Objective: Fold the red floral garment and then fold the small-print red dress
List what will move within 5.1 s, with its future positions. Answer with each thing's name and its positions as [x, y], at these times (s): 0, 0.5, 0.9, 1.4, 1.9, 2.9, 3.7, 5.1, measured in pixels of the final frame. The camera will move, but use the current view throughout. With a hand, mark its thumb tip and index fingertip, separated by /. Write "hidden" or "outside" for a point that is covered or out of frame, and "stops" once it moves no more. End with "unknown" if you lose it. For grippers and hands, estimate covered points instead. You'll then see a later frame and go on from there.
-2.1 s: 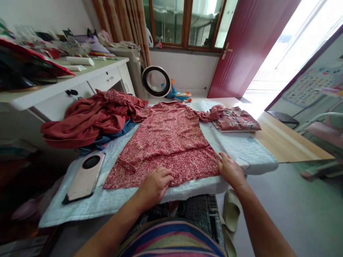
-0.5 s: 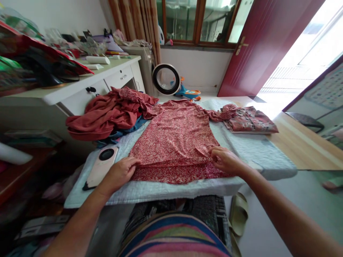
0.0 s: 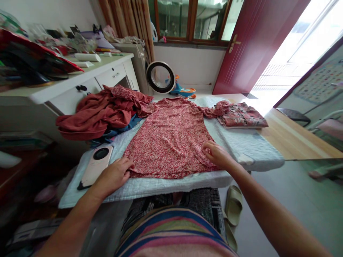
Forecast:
left hand: [127, 171]/[133, 170] [124, 173]/[130, 174] [178, 162]/[182, 155] [169, 163]/[172, 156] [140, 162]/[140, 162] [173, 176]/[173, 179] [154, 157]/[157, 157] [149, 117]/[149, 115]
right hand: [206, 152]/[203, 152] [214, 150]/[210, 151] [228, 156]/[224, 155] [218, 156]/[214, 156] [195, 150]/[194, 145] [184, 174]/[184, 178] [182, 154]/[179, 150] [177, 136]/[174, 130]

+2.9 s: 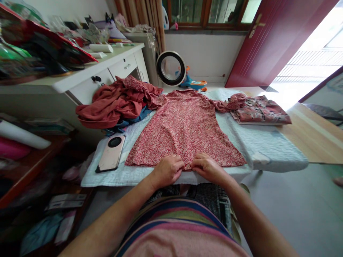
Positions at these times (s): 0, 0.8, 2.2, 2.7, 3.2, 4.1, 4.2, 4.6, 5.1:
small-print red dress: [185, 127] [184, 128] [181, 130] [178, 134] [180, 132] [184, 134] [184, 134] [184, 135] [182, 132]
left hand: [182, 169]/[181, 171] [164, 149]/[166, 149] [159, 109]/[159, 107] [155, 106]/[153, 102] [160, 107]/[160, 107] [168, 114]/[165, 109] [168, 115]/[165, 110] [172, 117]/[172, 112] [180, 132]/[181, 125]
right hand: [193, 167]/[192, 171] [191, 148]/[189, 143] [186, 129]/[184, 123] [181, 126]/[181, 122] [182, 127]/[181, 122] [213, 107]/[215, 110] [215, 107]/[216, 108] [213, 110]/[216, 112] [217, 120]/[218, 121]

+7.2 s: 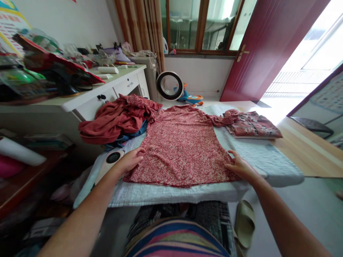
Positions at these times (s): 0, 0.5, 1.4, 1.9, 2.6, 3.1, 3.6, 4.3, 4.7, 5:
left hand: [142, 156]/[145, 152] [141, 163]/[145, 161] [132, 178]/[135, 159] [130, 181]/[135, 170] [120, 178]/[127, 176] [129, 170]/[127, 172] [122, 170]/[124, 167] [161, 170]/[165, 168] [182, 183]/[182, 182] [182, 142]/[184, 142]
right hand: [225, 164]/[227, 152] [234, 168]/[231, 163] [196, 179]/[196, 181] [198, 178]/[196, 180] [196, 178]/[195, 179] [196, 178]/[195, 179] [196, 178]/[195, 179] [194, 181]/[192, 185] [199, 164]/[195, 166] [193, 134]/[190, 133]

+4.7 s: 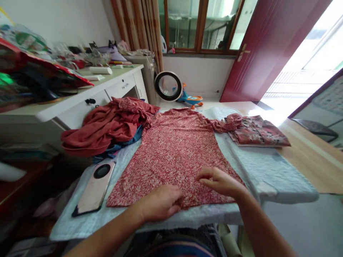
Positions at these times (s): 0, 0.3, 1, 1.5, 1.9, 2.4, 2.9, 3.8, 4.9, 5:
small-print red dress: [178, 151] [178, 151] [180, 140] [180, 140] [179, 140] [180, 138] [180, 139] [176, 140] stops
left hand: [180, 204]/[180, 204] [180, 152]/[183, 153] [185, 121]/[184, 120] [188, 125]/[184, 120] [188, 124]/[184, 120] [188, 123]/[184, 119] [186, 123]/[182, 119] [180, 120]/[176, 118] [186, 122]/[184, 119] [187, 124]/[185, 120]
right hand: [199, 181]/[196, 184] [193, 142]/[189, 141] [197, 126]/[196, 127] [209, 122]/[211, 122] [211, 119]/[212, 118] [201, 119]/[199, 119] [201, 114]/[201, 115] [194, 112]/[194, 110] [195, 121]/[197, 121] [198, 121]/[199, 121]

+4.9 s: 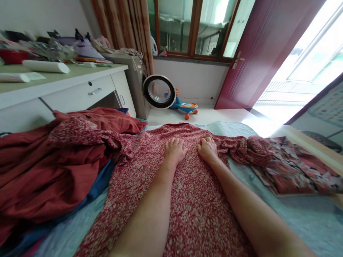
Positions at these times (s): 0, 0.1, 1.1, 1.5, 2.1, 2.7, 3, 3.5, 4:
small-print red dress: [174, 178] [175, 179] [174, 178] [177, 175] [176, 174] [176, 172] stops
left hand: [186, 147]/[182, 141] [187, 149]/[183, 142] [176, 144]/[176, 141] [162, 133]/[165, 133] unknown
right hand: [198, 144]/[199, 143] [202, 143]/[203, 142] [185, 146]/[182, 143] [177, 148]/[177, 148] [176, 149]/[178, 147] [176, 149]/[177, 147] [176, 149]/[178, 147] [182, 147]/[179, 146] [197, 144]/[192, 143]

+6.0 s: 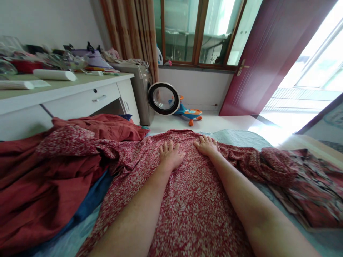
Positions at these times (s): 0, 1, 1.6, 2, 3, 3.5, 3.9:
small-print red dress: [173, 184] [176, 185] [180, 189] stops
left hand: [185, 153]/[178, 144] [168, 146]/[159, 141] [166, 145]/[159, 140] [162, 133]/[162, 134] [185, 143]/[185, 138] [172, 131]/[171, 131] [173, 142]/[178, 139]
right hand: [193, 142]/[199, 138] [187, 143]/[195, 138] [178, 164]/[178, 157] [178, 164]/[178, 157] [188, 159]/[184, 157] [190, 159]/[187, 156] [197, 154]/[197, 144]

